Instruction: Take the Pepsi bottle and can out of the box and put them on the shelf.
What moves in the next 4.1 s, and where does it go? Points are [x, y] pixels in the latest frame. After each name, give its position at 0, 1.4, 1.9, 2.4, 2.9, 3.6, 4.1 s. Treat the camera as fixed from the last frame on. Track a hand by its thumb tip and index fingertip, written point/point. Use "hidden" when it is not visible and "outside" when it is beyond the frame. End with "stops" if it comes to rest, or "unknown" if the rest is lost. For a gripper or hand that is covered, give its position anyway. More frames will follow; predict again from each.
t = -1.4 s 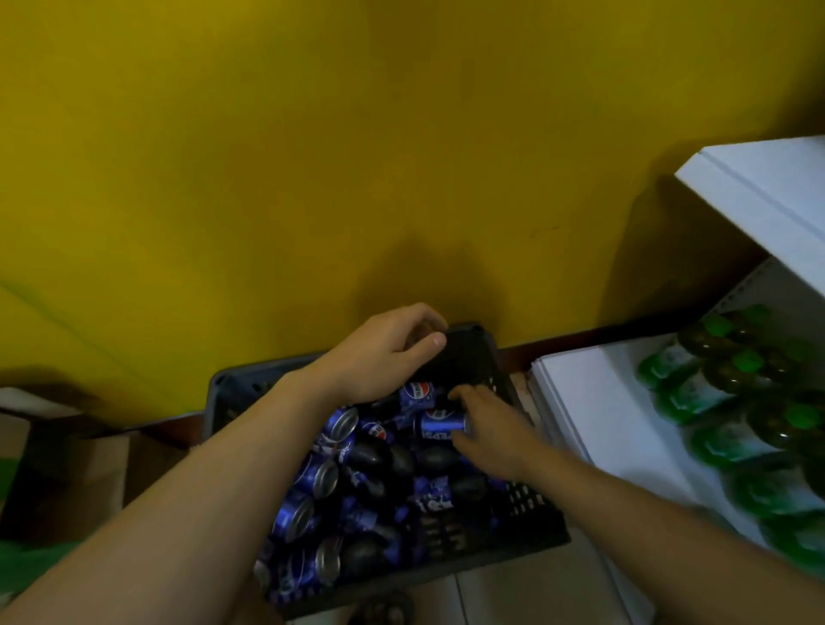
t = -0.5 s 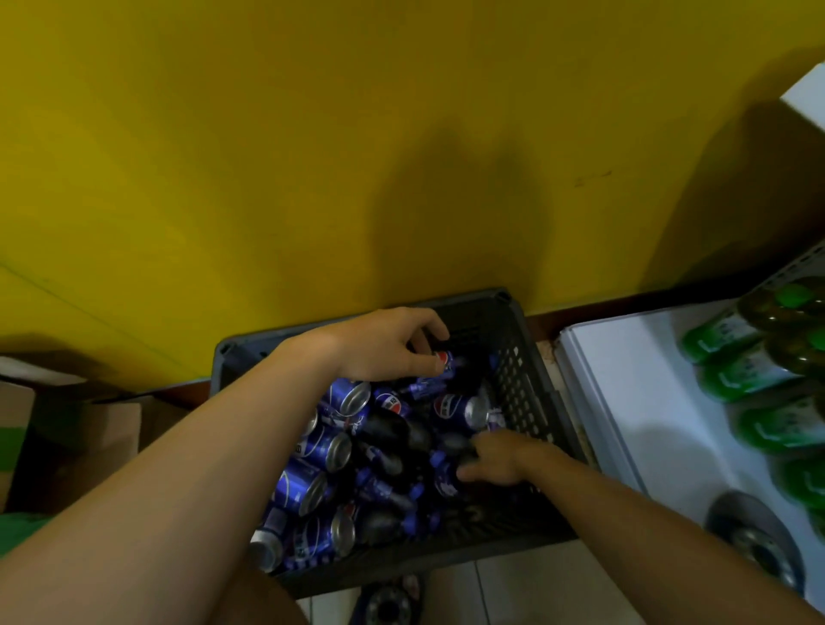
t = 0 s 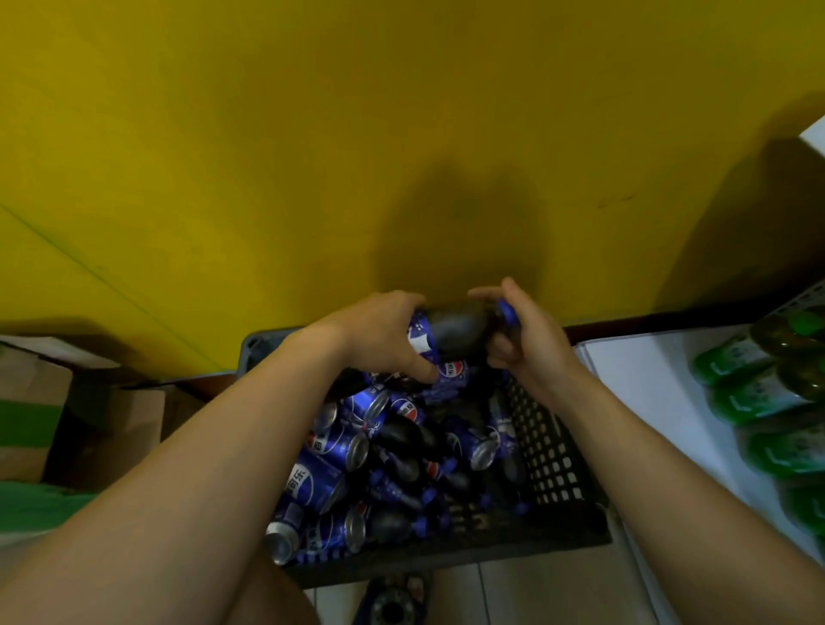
Pepsi bottle with blue cap: [419, 338] [503, 217] hidden hidden hidden hidden hidden
left hand: [440, 380]/[427, 336] [556, 251]/[509, 194] unknown
right hand: [501, 283]/[467, 298] [546, 348]/[552, 300] unknown

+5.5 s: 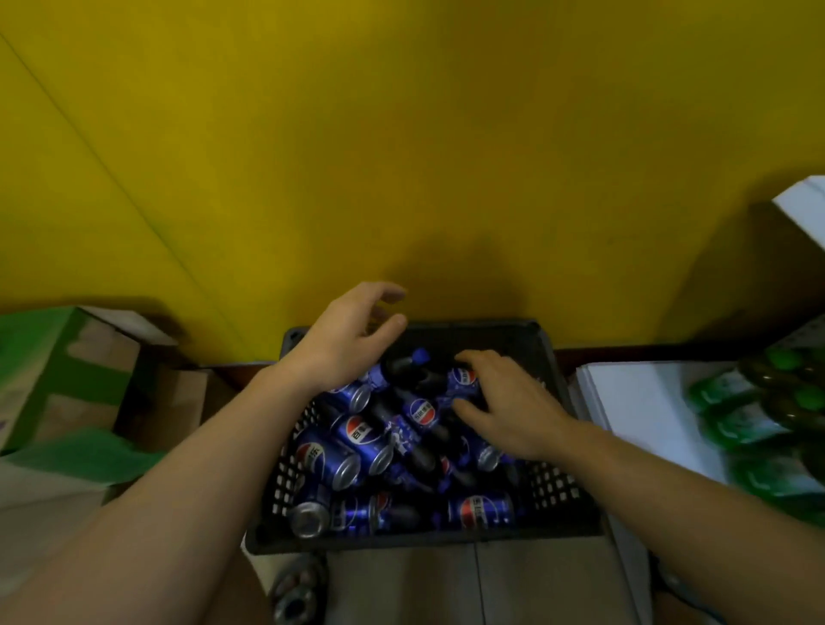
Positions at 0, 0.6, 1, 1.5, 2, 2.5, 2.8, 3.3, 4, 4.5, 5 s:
blue Pepsi can: [327, 460] [305, 449] [308, 375] [273, 330] [303, 317] outside hidden hidden hidden hidden hidden
blue Pepsi can: [365, 442] [365, 442] [365, 442] [350, 445] [370, 391] outside hidden hidden hidden hidden hidden
left hand: [401, 318]/[402, 293] [299, 348]/[302, 328] [310, 335]/[295, 351] [289, 285]/[280, 300] [328, 268]/[317, 284] outside unknown
right hand: [444, 403]/[449, 353] [316, 482]/[325, 424] [322, 377]/[334, 369] [339, 469]/[365, 435] [368, 421]/[387, 370] outside unknown

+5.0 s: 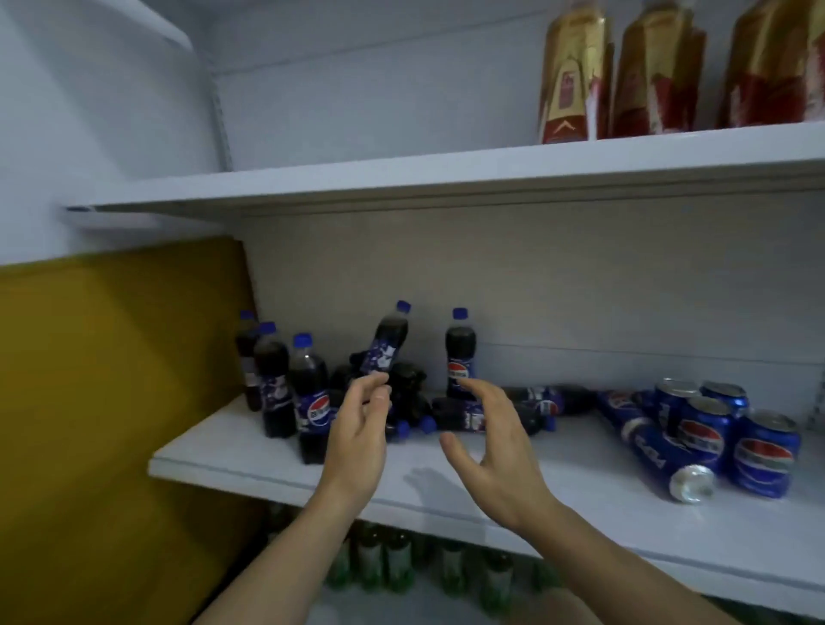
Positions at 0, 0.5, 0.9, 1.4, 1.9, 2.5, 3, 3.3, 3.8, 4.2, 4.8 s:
blue Pepsi can: outside outside outside outside outside outside outside outside outside outside [163, 484]
Pepsi bottle with blue cap: outside outside outside outside outside outside outside outside outside outside [253, 406]
left hand: [370, 391]/[382, 379] [56, 531]/[76, 508] outside outside outside outside outside outside outside outside [183, 453]/[185, 464]
right hand: [435, 434]/[448, 379] [170, 543]/[179, 467] outside outside outside outside outside outside outside outside [233, 354]/[247, 352]

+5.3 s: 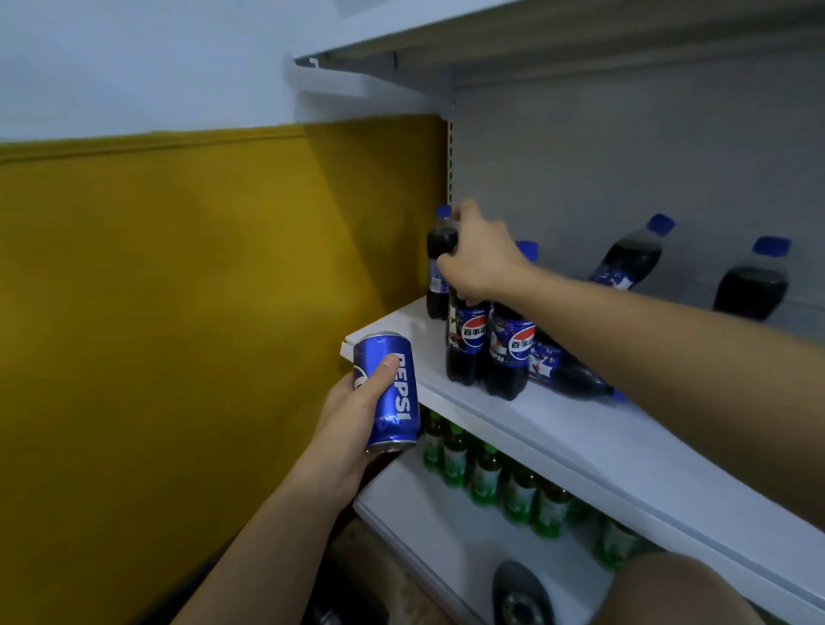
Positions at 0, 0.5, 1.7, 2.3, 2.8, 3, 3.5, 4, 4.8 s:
blue Pepsi can: [385, 390] [639, 375] outside stops
left hand: [398, 360]/[392, 367] [610, 328]/[646, 334] [595, 344]/[626, 344] outside/[50, 606] outside outside outside outside outside
right hand: [441, 257]/[448, 219] [633, 327]/[636, 325] [701, 369]/[700, 328] [135, 586]/[147, 539] outside outside outside outside outside

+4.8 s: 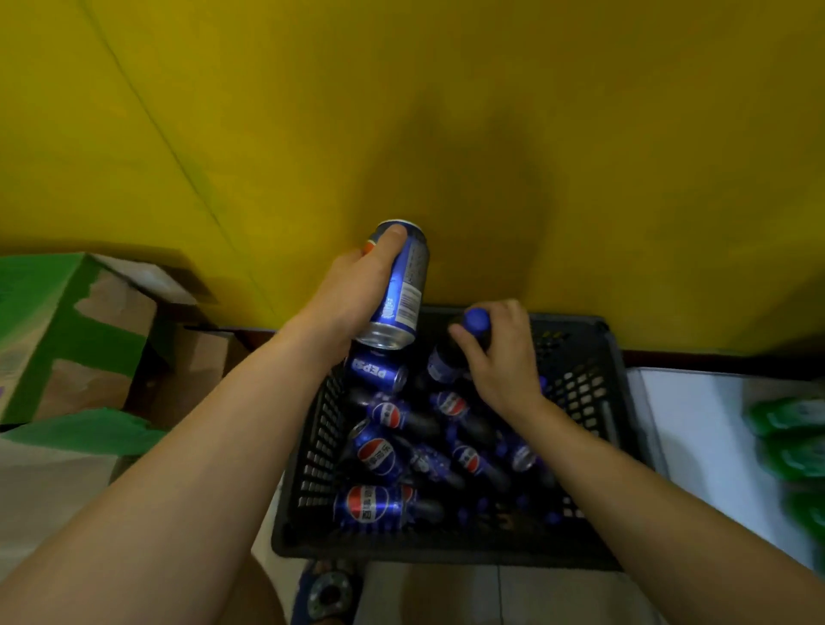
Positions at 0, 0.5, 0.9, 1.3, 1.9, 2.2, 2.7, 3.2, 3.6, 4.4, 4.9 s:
blue Pepsi can: [393, 285] [710, 313] outside outside hidden hidden hidden hidden hidden hidden hidden
Pepsi bottle with blue cap: [451, 357] outside outside outside outside stops
left hand: [406, 230]/[410, 269] [775, 249]/[777, 287] outside outside unknown
right hand: [458, 324]/[472, 320] outside unknown

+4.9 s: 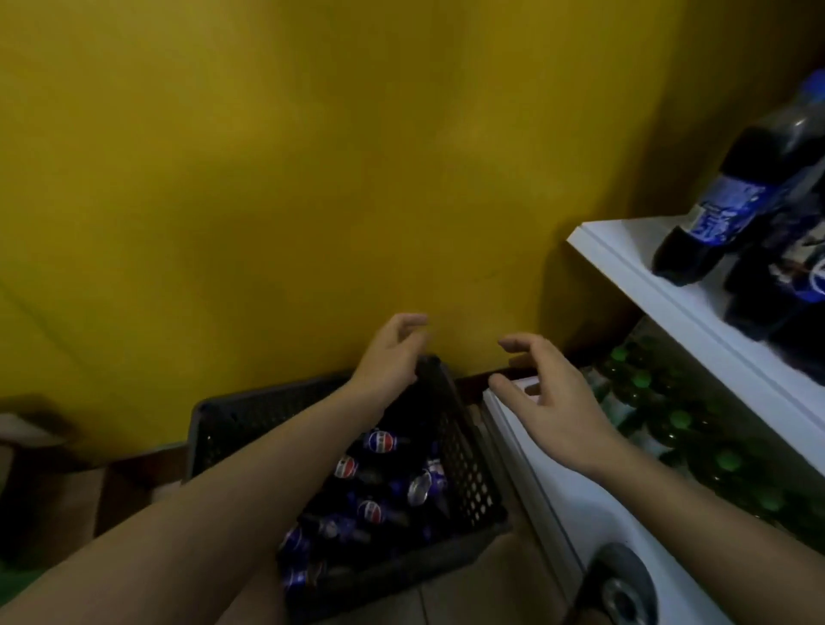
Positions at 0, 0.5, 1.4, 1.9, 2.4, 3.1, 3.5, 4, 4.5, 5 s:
Pepsi bottle with blue cap: [347, 466] [347, 466] [335, 440] [289, 405] [236, 402] [234, 390] [271, 382] [441, 375] outside outside
Pepsi bottle with blue cap: hidden [294, 474] [294, 474] [294, 474] [286, 477] [278, 461] [331, 422] [533, 316] outside outside
left hand: [419, 328]/[424, 322] [360, 351]/[368, 350] [327, 395]/[330, 372] [318, 417]/[320, 387] [273, 403]/[266, 372] [274, 388]/[265, 359] [316, 337]/[282, 322] [463, 293]/[451, 317] outside outside
right hand: [490, 373]/[497, 338] [408, 431]/[411, 406] [340, 438]/[352, 434] [342, 347]/[340, 355] [310, 484]/[305, 499] [290, 456]/[302, 452] [346, 389]/[321, 415] [521, 295]/[537, 283] outside outside

